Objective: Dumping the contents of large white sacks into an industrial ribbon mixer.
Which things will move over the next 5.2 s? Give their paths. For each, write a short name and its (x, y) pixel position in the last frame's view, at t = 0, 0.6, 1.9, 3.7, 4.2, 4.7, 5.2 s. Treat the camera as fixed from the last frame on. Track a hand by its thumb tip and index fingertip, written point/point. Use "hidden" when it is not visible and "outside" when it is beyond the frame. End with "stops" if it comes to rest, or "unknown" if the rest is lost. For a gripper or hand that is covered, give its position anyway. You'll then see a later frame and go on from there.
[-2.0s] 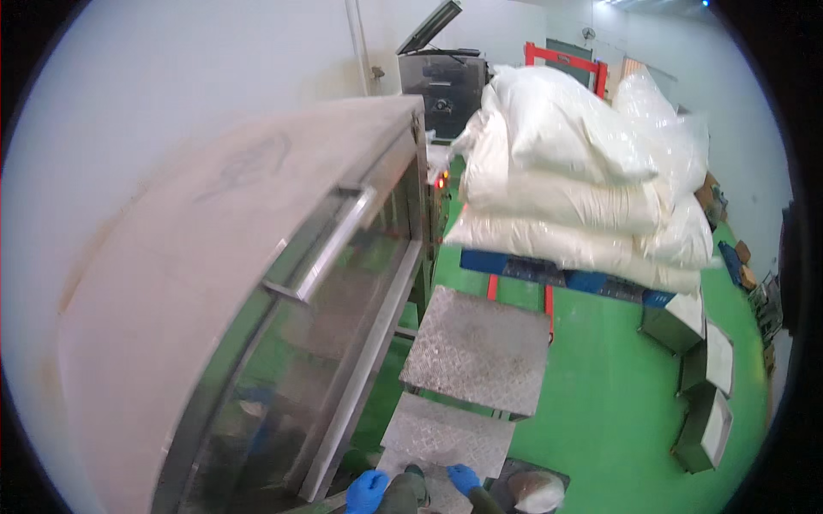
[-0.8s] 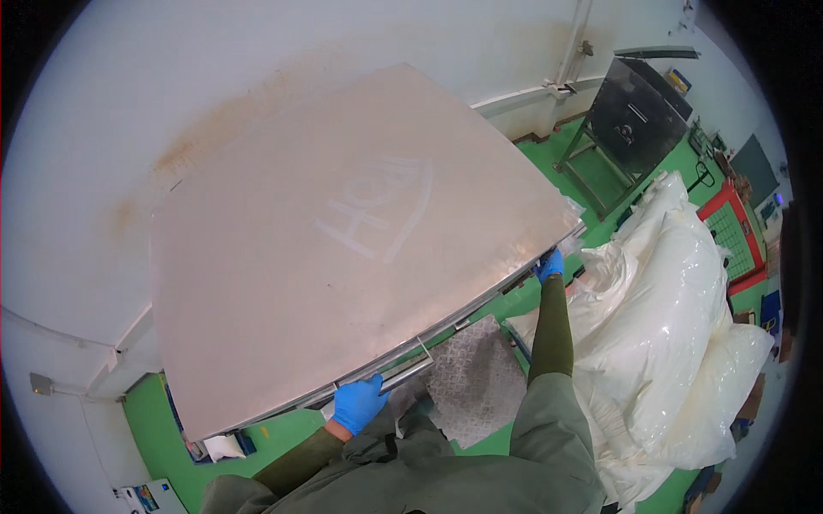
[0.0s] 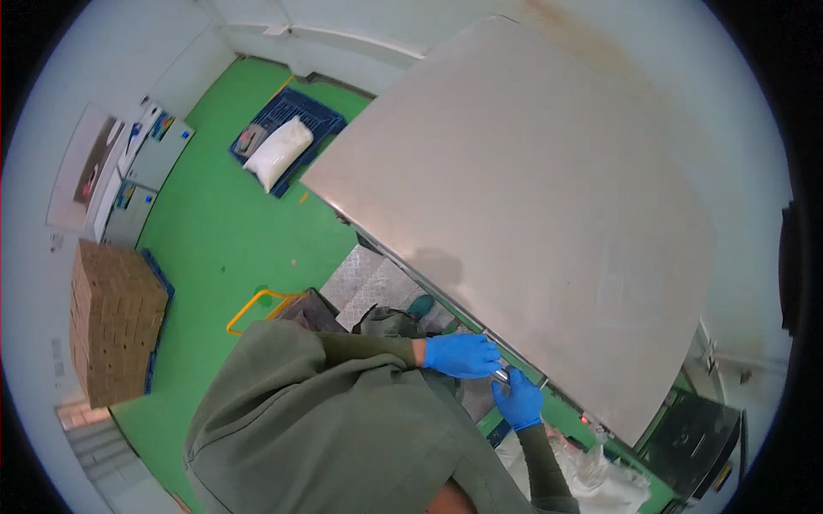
hinged steel mixer lid: (527, 225) (527, 225) (560, 241) hidden hidden (714, 177) (727, 147)
left hand: (490, 365)/(490, 360) (321, 221)/(335, 215) (498, 401)/(515, 374) unknown
right hand: (499, 384)/(512, 365) (487, 392)/(488, 393) (484, 392)/(488, 390) unknown

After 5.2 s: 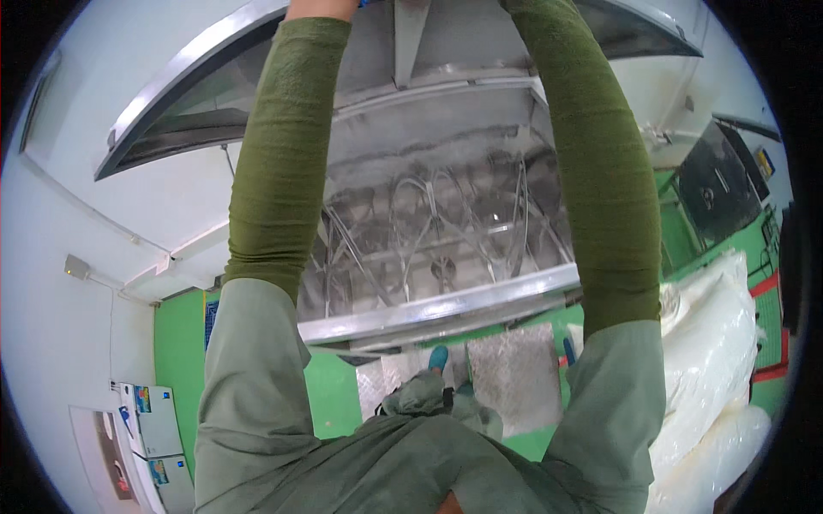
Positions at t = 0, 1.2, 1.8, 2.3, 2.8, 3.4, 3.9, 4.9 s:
hinged steel mixer lid: (399, 39) (383, 147) (336, 69) (389, 36) (438, 11) stops
yellow utility knife: hidden hidden hidden hidden hidden (616, 264) (604, 257) (641, 354)
left hand: outside (507, 179)/(470, 203) outside unknown
right hand: outside (543, 408)/(542, 411) (525, 406)/(524, 410) (492, 384)/(487, 386) (501, 371)/(496, 373) (624, 265)/(620, 268) (613, 258)/(611, 257) (628, 369)/(631, 365)

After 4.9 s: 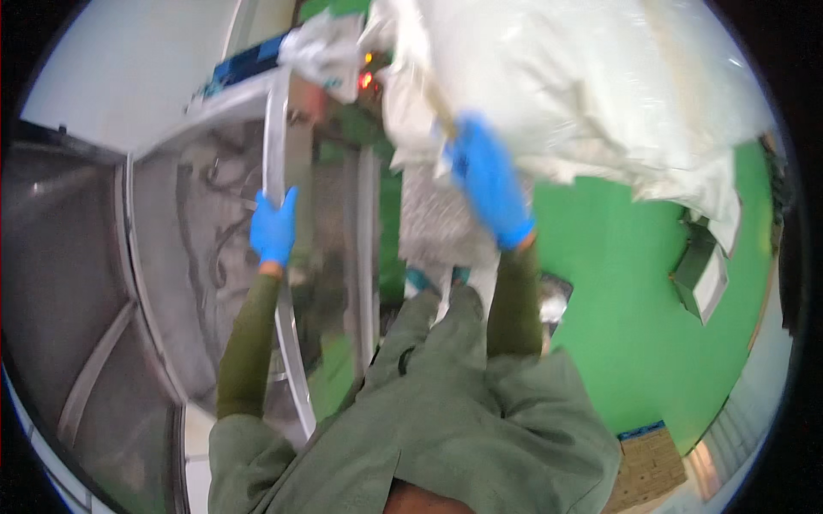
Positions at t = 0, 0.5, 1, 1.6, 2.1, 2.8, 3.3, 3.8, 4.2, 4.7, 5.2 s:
yellow utility knife: (442, 113) (534, 212) (437, 85) (384, 29) (383, 151) (377, 178) (415, 202) (383, 198) (375, 206) (371, 215) (276, 342)
large white plastic sack: (540, 64) (540, 64) (540, 64) (540, 64) outside (526, 16) (524, 23) (495, 52) (471, 26) (474, 15) (378, 114)
left hand: (295, 191)/(268, 194) (296, 186)/(270, 189) (301, 211)/(272, 209) (410, 30)/(433, 53) (402, 155)/(420, 176) (400, 168)/(401, 192) (429, 186)/(460, 185) (388, 186)/(412, 183) (379, 183)/(392, 186) (384, 203)/(389, 201) (284, 335)/(300, 322)
right hand: (454, 151)/(456, 135) (545, 240)/(537, 261) (451, 124)/(445, 125) (430, 68)/(451, 32) (639, 111)/(654, 129) (629, 114)/(621, 140) (635, 156)/(621, 176) outside outside unknown

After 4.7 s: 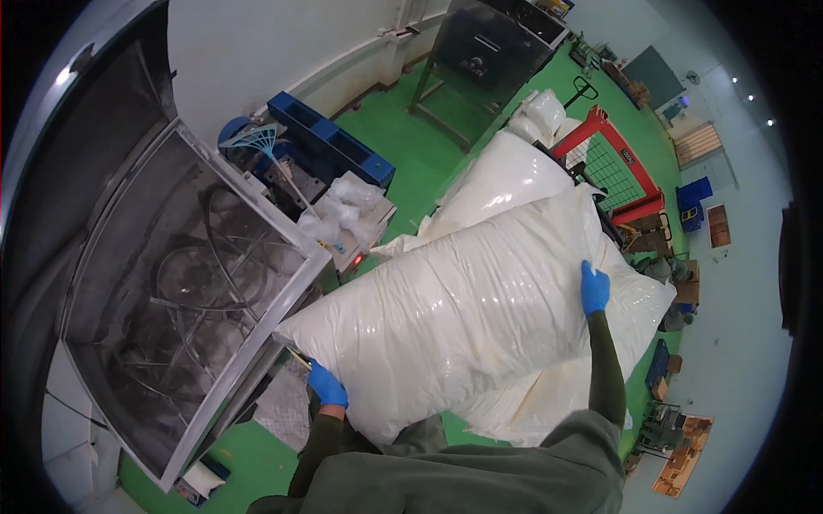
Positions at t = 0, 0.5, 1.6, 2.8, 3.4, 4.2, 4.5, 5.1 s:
yellow utility knife: (301, 360) (211, 407) (170, 454) (156, 341) (168, 371) (334, 207) (372, 265) (327, 264)
large white plastic sack: (444, 315) (357, 370) (234, 375) (213, 399) (209, 401) (243, 379) (254, 370) (234, 372)
left hand: (314, 362)/(316, 358) (224, 409)/(236, 407) (181, 448)/(177, 450) (171, 342)/(180, 338) (161, 373)/(166, 375) (203, 348)/(208, 359) (172, 363)/(187, 375) (132, 351)/(136, 355)
right hand: (587, 263)/(586, 279) (526, 341)/(522, 350) (261, 252)/(278, 248) (141, 339)/(146, 346) (164, 367)/(170, 362) (343, 214)/(353, 201) (358, 277)/(380, 269) (312, 277)/(332, 274)

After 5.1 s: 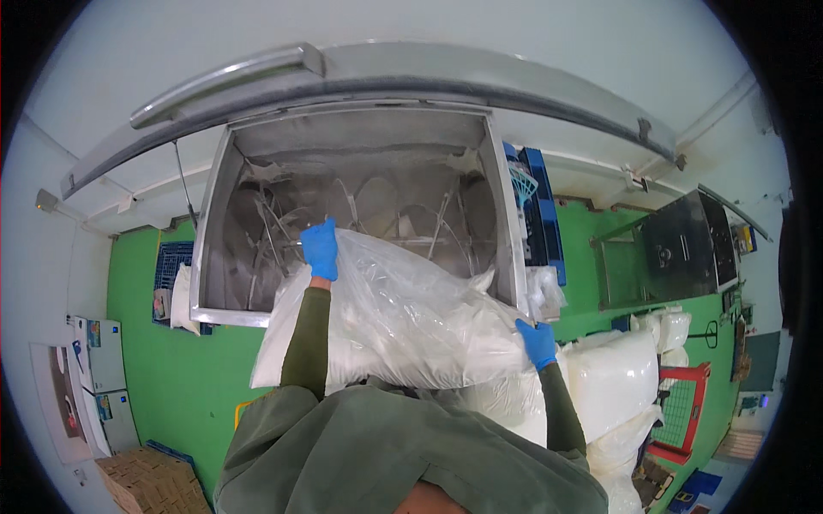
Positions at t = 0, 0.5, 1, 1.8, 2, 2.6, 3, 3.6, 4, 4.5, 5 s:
yellow utility knife: (531, 323) hidden hidden hidden hidden hidden hidden hidden hidden (426, 219) (461, 201)
large white plastic sack: (399, 321) (408, 311) (396, 324) (383, 281) (379, 287) (377, 303) (381, 306) (398, 295) (359, 311) (358, 268) (379, 244)
left hand: (331, 224)/(328, 229) (362, 214)/(358, 213) (263, 363)/(269, 365) (199, 217)/(207, 222) (193, 231)/(202, 236) (223, 272)/(226, 263) (221, 259)/(224, 258) (393, 343)/(378, 334) (365, 370)/(363, 360) (271, 275)/(249, 278) (316, 259)/(303, 261)
right hand: (519, 322)/(525, 330) (550, 284)/(547, 286) (558, 302)/(553, 307) (532, 302)/(529, 304) (535, 300)/(531, 296) (548, 303)/(542, 303) (517, 318)/(520, 319) (440, 316)/(448, 320) (386, 268)/(397, 268) (425, 229)/(428, 229) (455, 212)/(460, 208)

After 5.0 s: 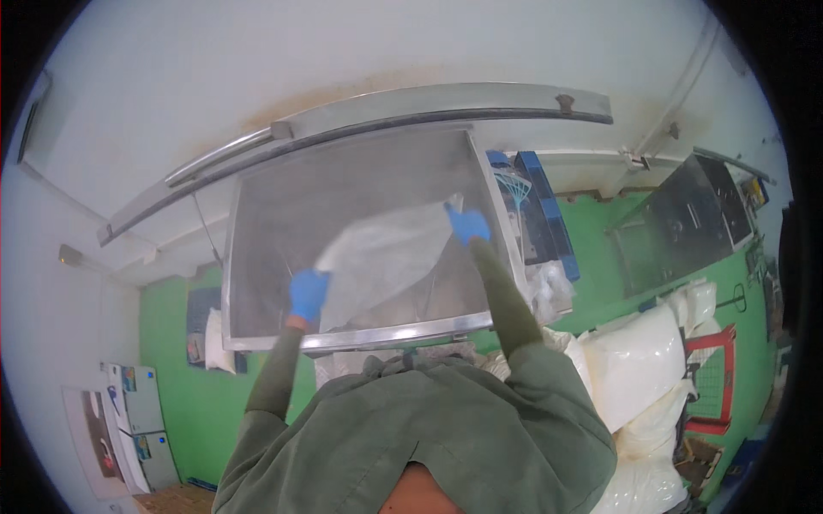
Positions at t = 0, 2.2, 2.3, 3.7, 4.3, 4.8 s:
large white plastic sack: (383, 257) (429, 284) (431, 282) (425, 291) (444, 300) (443, 310)
left hand: (328, 277)/(318, 280) (410, 278)/(407, 279) (407, 280)/(405, 282) (583, 284)/(592, 283) (581, 287)/(588, 284) (570, 269)/(576, 264)
right hand: (448, 219)/(453, 215) (464, 303)/(455, 292) (468, 293)/(464, 281) (438, 291)/(442, 276) (503, 301)/(504, 301) (506, 324)/(505, 323)

